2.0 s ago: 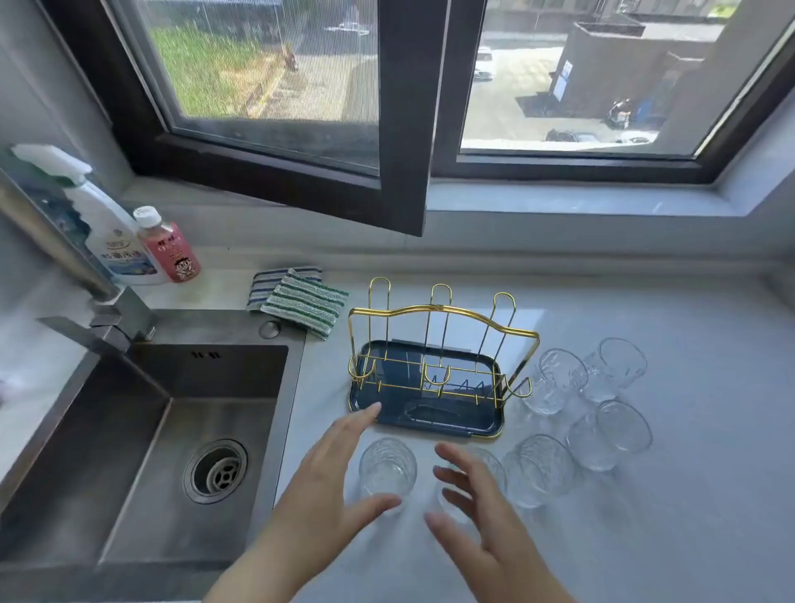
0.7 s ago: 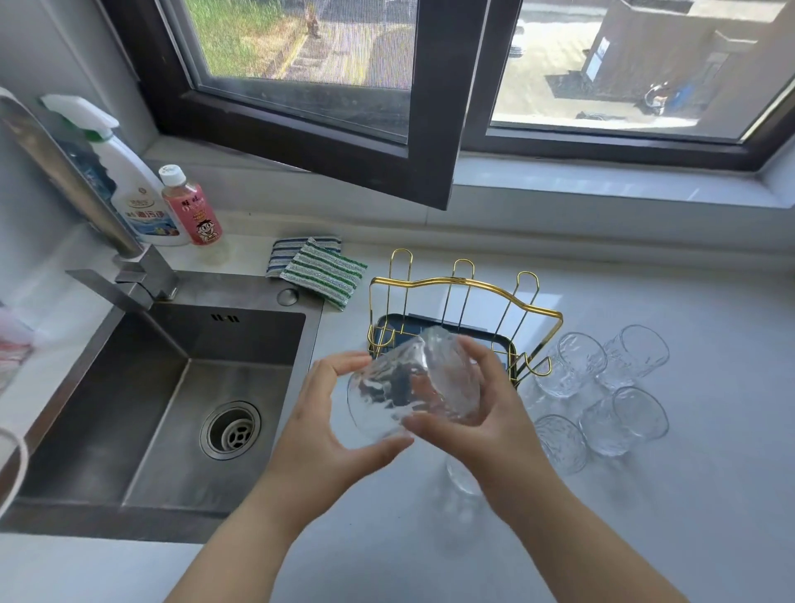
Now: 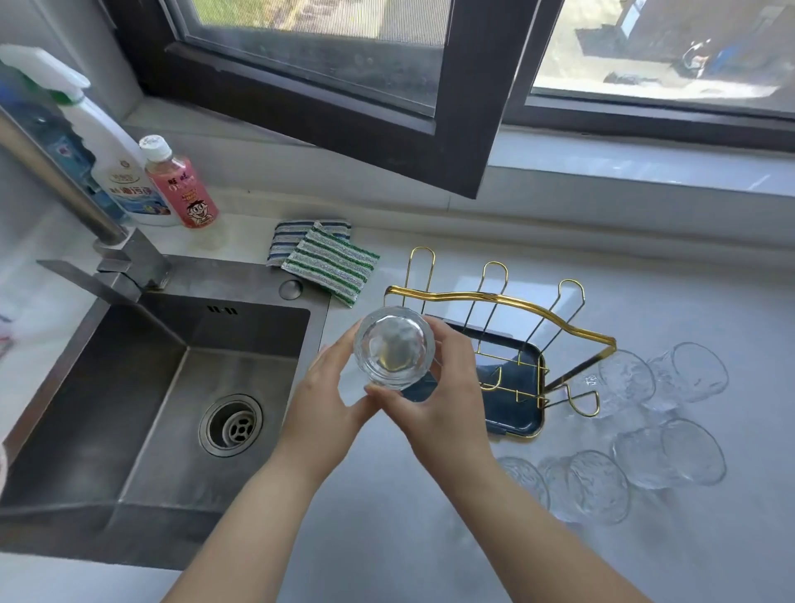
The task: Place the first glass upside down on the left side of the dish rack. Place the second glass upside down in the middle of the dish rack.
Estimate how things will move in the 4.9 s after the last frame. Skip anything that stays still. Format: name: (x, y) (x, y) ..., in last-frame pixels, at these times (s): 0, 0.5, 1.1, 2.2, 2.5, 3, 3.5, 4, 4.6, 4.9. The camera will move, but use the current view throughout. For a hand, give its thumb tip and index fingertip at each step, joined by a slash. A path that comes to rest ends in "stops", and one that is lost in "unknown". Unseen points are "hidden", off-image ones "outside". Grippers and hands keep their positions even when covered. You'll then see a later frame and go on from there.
clear textured drinking glass: (522, 484) (522, 484) (522, 484) (522, 484) (514, 502) (535, 507) (535, 430) (486, 373) stops
left hand: (395, 386)/(377, 324) (391, 388)/(382, 329) (394, 398)/(373, 332) (530, 544)/(512, 436) (532, 545)/(519, 460) (537, 585)/(510, 455) (521, 482)/(505, 375) (448, 402)/(467, 330) (452, 393)/(469, 324) (457, 392)/(474, 321)
right hand: (366, 392)/(406, 320) (368, 392)/(409, 332) (369, 395)/(408, 332) (526, 557)/(571, 499) (515, 552)/(557, 490) (534, 597)/(543, 469) (499, 486)/(563, 388) (449, 409)/(497, 344) (453, 405)/(493, 342) (450, 411)/(497, 346)

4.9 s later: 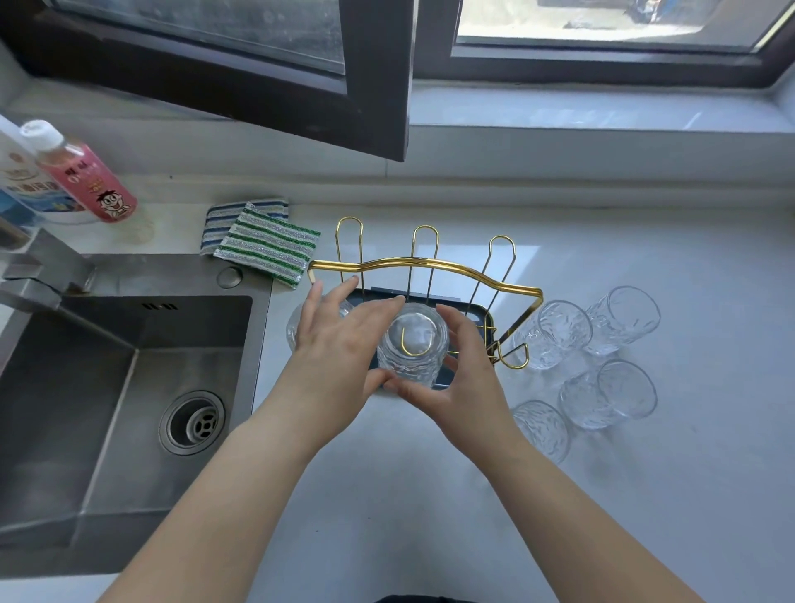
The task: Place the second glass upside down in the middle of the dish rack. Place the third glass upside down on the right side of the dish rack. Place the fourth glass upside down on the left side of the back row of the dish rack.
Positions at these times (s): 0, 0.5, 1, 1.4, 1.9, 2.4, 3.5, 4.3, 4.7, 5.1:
clear textured drinking glass: (539, 430) (539, 430) (539, 430) (536, 434) (544, 448) (583, 407) (509, 353) (499, 356) stops
clear textured drinking glass: (607, 394) (607, 394) (607, 394) (607, 394) (607, 394) (607, 394) (607, 394) (611, 396) (624, 389) (733, 357)
left hand: (391, 361)/(399, 288) (391, 370)/(398, 292) (490, 488)/(474, 418) (552, 472)/(530, 381) (569, 492)/(544, 416) (573, 468)/(541, 347) (506, 384)/(500, 295) (639, 442)/(598, 366) (666, 416)/(627, 342) (783, 413)/(698, 331)
right hand: (379, 381)/(430, 310) (392, 392)/(438, 318) (528, 493)/(570, 446) (505, 471)/(542, 409) (534, 493)/(553, 414) (579, 474)/(619, 361) (496, 401)/(523, 317) (590, 440)/(632, 388) (607, 427)/(637, 382) (768, 420)/(692, 335)

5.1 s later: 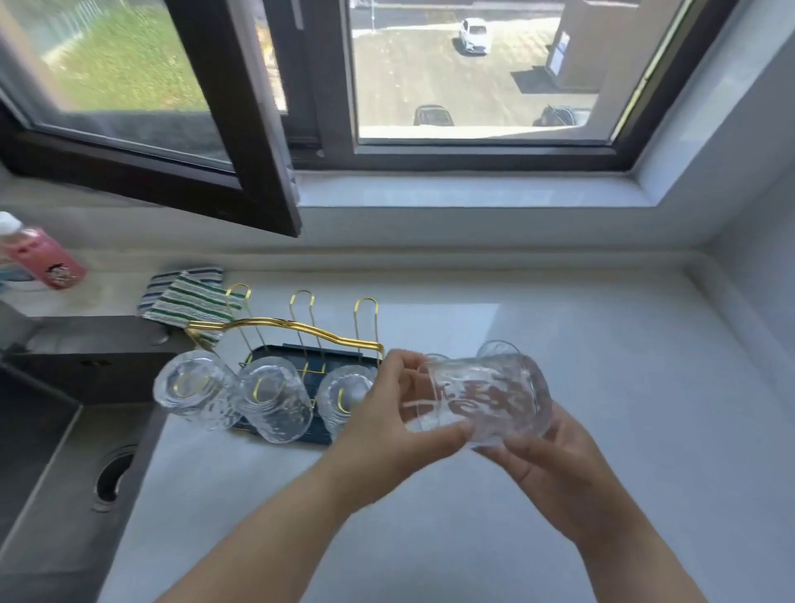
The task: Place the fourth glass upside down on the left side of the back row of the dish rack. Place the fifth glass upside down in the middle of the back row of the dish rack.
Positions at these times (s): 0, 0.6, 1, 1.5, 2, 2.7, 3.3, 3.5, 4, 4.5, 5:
clear textured drinking glass: (482, 398) (373, 280) (367, 309) (371, 310) (366, 319) stops
clear textured drinking glass: (434, 361) (434, 361) (434, 361) (434, 361) (434, 361) (431, 386) (460, 375) (449, 356) (305, 253) (302, 299) (303, 304)
left hand: (477, 442)/(446, 376) (370, 312)/(369, 245) (357, 333)/(355, 298) (367, 334)/(361, 278) (498, 406)/(482, 335) (451, 400)/(414, 361) (484, 398)/(441, 356) (466, 383)/(415, 313) (312, 286)/(294, 224) (295, 321)/(298, 268) (294, 317)/(295, 268)
right hand: (491, 451)/(471, 380) (371, 320)/(372, 253) (361, 341)/(366, 282) (369, 345)/(382, 279) (440, 424)/(464, 368) (435, 414)/(444, 372) (472, 403)/(476, 365) (474, 360)/(447, 332) (294, 290)/(302, 216) (299, 331)/(299, 272) (305, 335)/(300, 273)

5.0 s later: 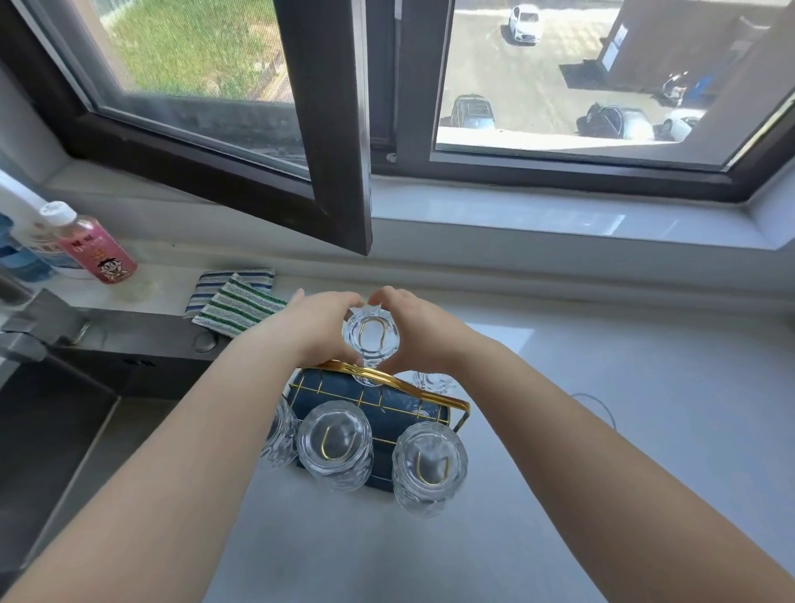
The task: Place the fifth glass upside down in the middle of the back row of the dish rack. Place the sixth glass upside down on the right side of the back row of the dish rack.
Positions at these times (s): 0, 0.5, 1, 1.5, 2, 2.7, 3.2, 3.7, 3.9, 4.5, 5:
clear textured drinking glass: (280, 434) (280, 434) (280, 434) (280, 434) (280, 434) (280, 434) (280, 434) (280, 434) (280, 434) (280, 434) (255, 421)
clear textured drinking glass: (591, 413) (591, 413) (586, 426) (599, 420) (541, 427) (280, 278) (297, 317) (300, 319) stops
left hand: (365, 353)/(367, 295) (601, 442)/(577, 348) (595, 453)/(575, 382) (620, 457)/(595, 388) (547, 504)/(497, 380) (284, 319)/(274, 251) (297, 354)/(289, 307) (301, 354)/(293, 305) (294, 352)/(293, 300) (241, 490)/(233, 392) (258, 465)/(254, 386)
right hand: (374, 374)/(370, 300) (593, 423)/(618, 377) (564, 457)/(576, 407) (580, 465)/(595, 400) (580, 460)/(541, 365) (260, 323)/(282, 241) (282, 358)/(300, 292) (293, 360)/(305, 294) (289, 353)/(306, 284) (215, 488)/(245, 395) (222, 462)/(274, 365)

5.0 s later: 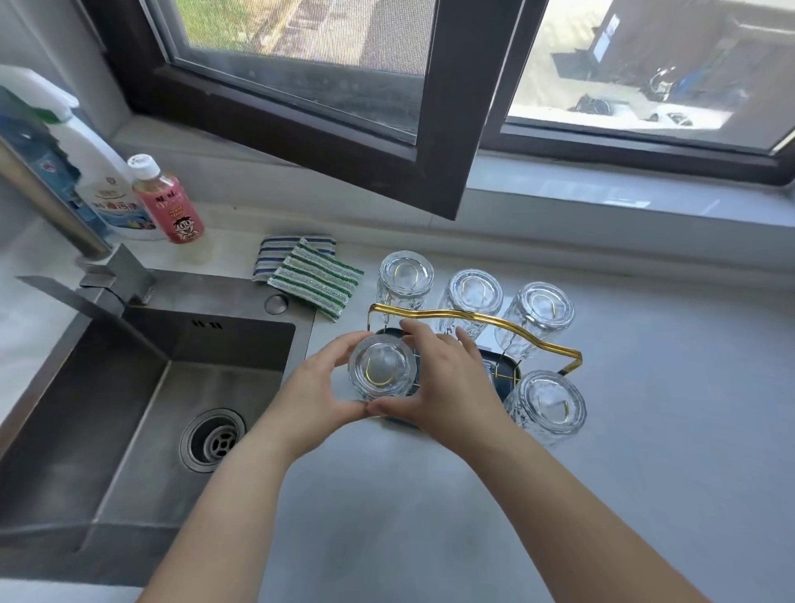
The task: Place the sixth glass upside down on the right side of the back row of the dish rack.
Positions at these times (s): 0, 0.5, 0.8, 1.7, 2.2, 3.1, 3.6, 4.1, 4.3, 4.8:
clear textured drinking glass: (452, 389) (452, 389) (452, 389) (463, 392) (478, 385) stops
clear textured drinking glass: (538, 316) (538, 316) (538, 316) (538, 316) (538, 316) (538, 316) (538, 316) (551, 308) (555, 305) (561, 306)
left hand: (388, 408)/(381, 336) (388, 411)/(381, 339) (393, 418)/(375, 315) (456, 410)/(457, 337) (513, 432)/(516, 336) (561, 435)/(560, 349) (567, 316)/(565, 269) (539, 332)/(536, 282) (537, 331)/(535, 282) (467, 314)/(468, 251)
right hand: (362, 404)/(397, 317) (360, 406)/(393, 325) (400, 420)/(419, 330) (452, 419)/(480, 333) (539, 448)/(559, 367) (538, 447)/(580, 377) (615, 343)/(631, 313) (533, 342)/(548, 284) (532, 343)/(546, 284) (504, 315)/(507, 255)

